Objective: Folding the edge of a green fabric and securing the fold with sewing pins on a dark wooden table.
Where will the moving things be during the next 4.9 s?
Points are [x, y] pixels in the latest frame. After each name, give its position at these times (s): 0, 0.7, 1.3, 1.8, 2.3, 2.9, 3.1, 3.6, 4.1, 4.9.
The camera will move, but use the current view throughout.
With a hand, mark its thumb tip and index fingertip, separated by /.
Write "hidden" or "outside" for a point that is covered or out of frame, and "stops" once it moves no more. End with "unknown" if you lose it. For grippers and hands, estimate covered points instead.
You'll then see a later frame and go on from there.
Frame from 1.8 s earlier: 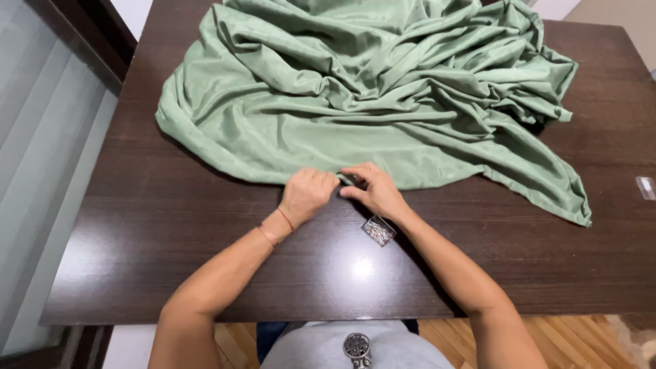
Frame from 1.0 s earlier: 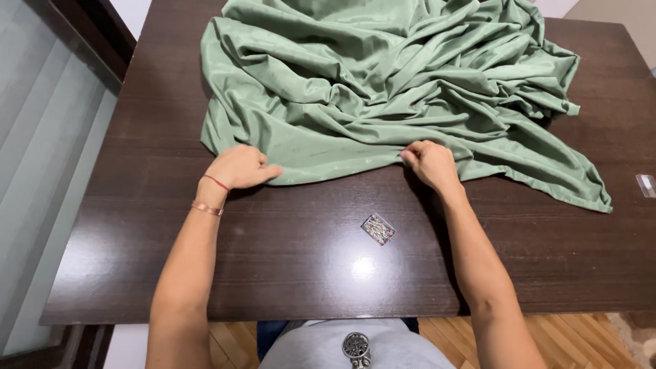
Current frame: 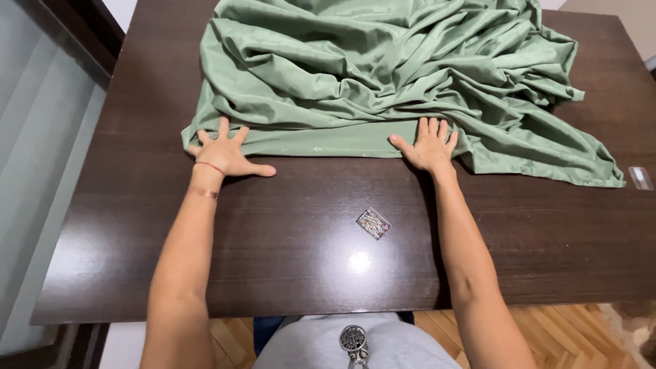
green fabric: [377, 82] [373, 81] [367, 77] [364, 79] [364, 85] stops
left hand: [277, 176]/[245, 130] [275, 140]/[275, 138] [264, 161]/[268, 107] [294, 145]/[295, 137] [312, 174]/[309, 162] [308, 166]/[302, 173] [309, 167]/[299, 173] [308, 168]/[294, 173] [309, 170]/[309, 172] [311, 166]/[308, 171]
right hand: [390, 134]/[423, 121] [390, 152]/[399, 125] [370, 153]/[395, 115] [392, 136]/[391, 126] [366, 174]/[364, 162] [370, 164]/[369, 162] [370, 165]/[371, 163] [370, 167]/[370, 161] [375, 176]/[373, 168] [370, 222]/[376, 218]

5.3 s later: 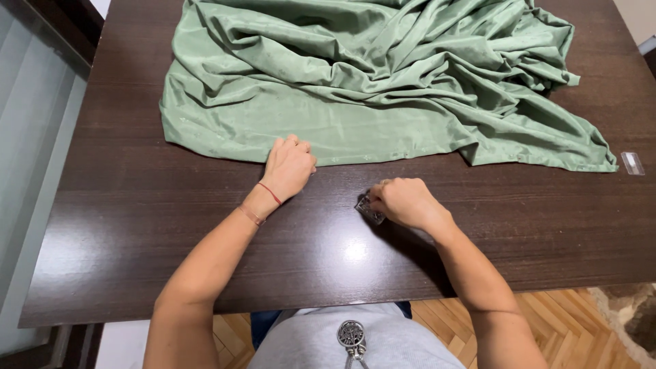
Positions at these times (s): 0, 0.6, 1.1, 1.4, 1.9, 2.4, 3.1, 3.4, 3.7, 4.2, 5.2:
green fabric: [364, 79] [364, 79] [363, 79] [364, 81] [363, 80] [363, 79] [366, 76] [368, 76] [375, 73] [376, 72] [390, 83]
sewing pin: hidden [373, 169] [340, 143] [325, 151] [321, 159] [322, 160] [323, 154] hidden hidden hidden hidden
left hand: [316, 169]/[309, 168] [318, 163]/[309, 166] [318, 161]/[312, 165] [317, 162]/[312, 165] [315, 158]/[310, 163] [318, 161]/[309, 165] [320, 152]/[305, 164] [290, 134]/[286, 141] [244, 116]/[244, 116] [216, 84]/[222, 76] [278, 108]/[281, 109]
right hand: [375, 206]/[380, 204] [373, 171]/[370, 166] [344, 146]/[338, 139] [329, 152]/[329, 150] [323, 160]/[325, 158] [324, 159]/[326, 157] [323, 162]/[324, 143] [361, 146]/[356, 141] [404, 147]/[400, 142] [350, 150]/[347, 140] [339, 134]/[347, 120]

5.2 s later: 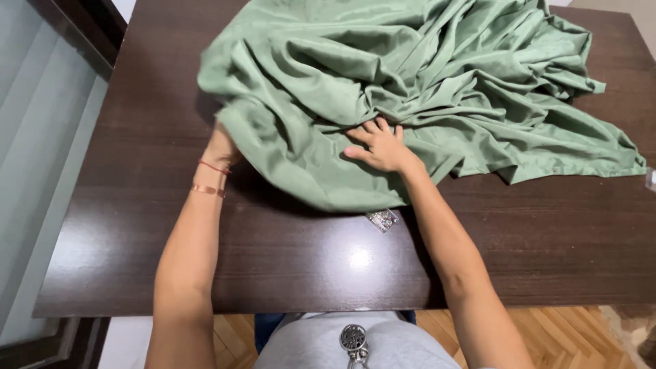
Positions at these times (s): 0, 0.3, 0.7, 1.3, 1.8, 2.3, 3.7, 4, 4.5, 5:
green fabric: [395, 94] [414, 101] [412, 106] [389, 90] [392, 92] [391, 93] stops
left hand: [282, 132]/[286, 134] [270, 187]/[235, 170] [310, 168]/[289, 154] [231, 127]/[205, 116] [311, 191]/[311, 172] [310, 193]/[307, 186] [304, 190]/[310, 196] [303, 191]/[308, 197] [312, 194]/[308, 200] [314, 194]/[306, 203]
right hand: [345, 151]/[348, 134] [372, 128]/[392, 115] [380, 139]/[396, 124] [380, 136]/[396, 112] [380, 184]/[374, 171] [378, 185]/[374, 176] [392, 177]/[388, 171] [393, 208]/[390, 202] [389, 227]/[394, 223] [396, 205]/[393, 208]

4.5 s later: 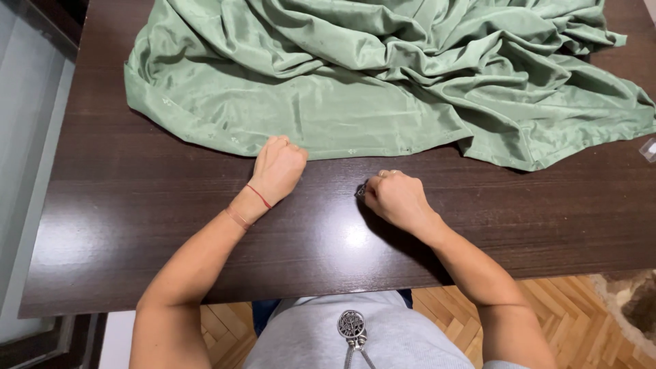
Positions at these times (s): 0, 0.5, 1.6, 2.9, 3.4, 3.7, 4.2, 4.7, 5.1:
sewing pin: hidden [371, 185] [313, 148] [314, 150] [314, 146] hidden hidden hidden hidden
left hand: [300, 159]/[296, 164] [303, 159]/[294, 167] [301, 153]/[299, 159] [304, 151]/[297, 160] [309, 150]/[301, 159] [296, 136]/[293, 140] [183, 86]/[188, 77] [196, 69]/[198, 81] [189, 116]/[151, 151]
right hand: [368, 198]/[374, 195] [374, 176]/[372, 179] [319, 147]/[315, 145] [319, 152]/[317, 148] [314, 160]/[314, 139] [344, 139]/[341, 134] [416, 117]/[411, 116] [345, 132]/[336, 112] [360, 144]/[361, 95]

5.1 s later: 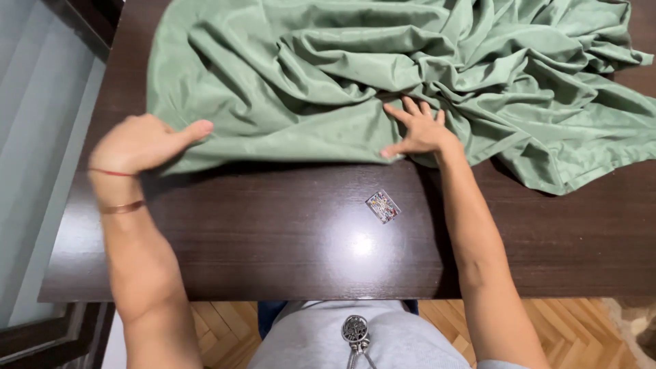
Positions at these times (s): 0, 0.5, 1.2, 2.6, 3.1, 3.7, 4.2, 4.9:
left hand: [216, 125]/[176, 158] [282, 147]/[267, 97] [312, 141]/[313, 133] [318, 172]/[318, 160] [319, 170]/[315, 165] [319, 167]/[317, 163] [316, 162]/[314, 163] [312, 160]/[313, 159]
right hand: [382, 157]/[384, 107] [365, 132]/[384, 97] [377, 133]/[376, 127] [374, 171]/[373, 162] [373, 172]/[372, 163] [374, 169]/[374, 163] [376, 166]/[377, 164] [377, 163]/[379, 159]

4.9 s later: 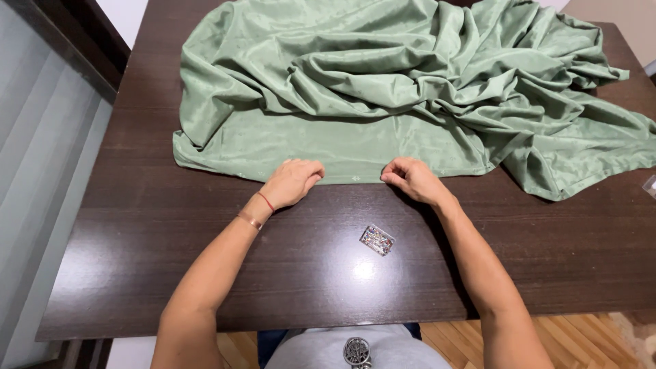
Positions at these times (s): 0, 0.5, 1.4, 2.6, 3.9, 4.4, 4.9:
left hand: [320, 177]/[320, 176] [315, 181]/[319, 182] stops
right hand: [382, 179]/[384, 176] [400, 176]/[396, 163] [371, 231]/[373, 224] [376, 239]/[373, 234] [336, 178]/[340, 175] [336, 186]/[341, 181] [332, 183]/[335, 177]

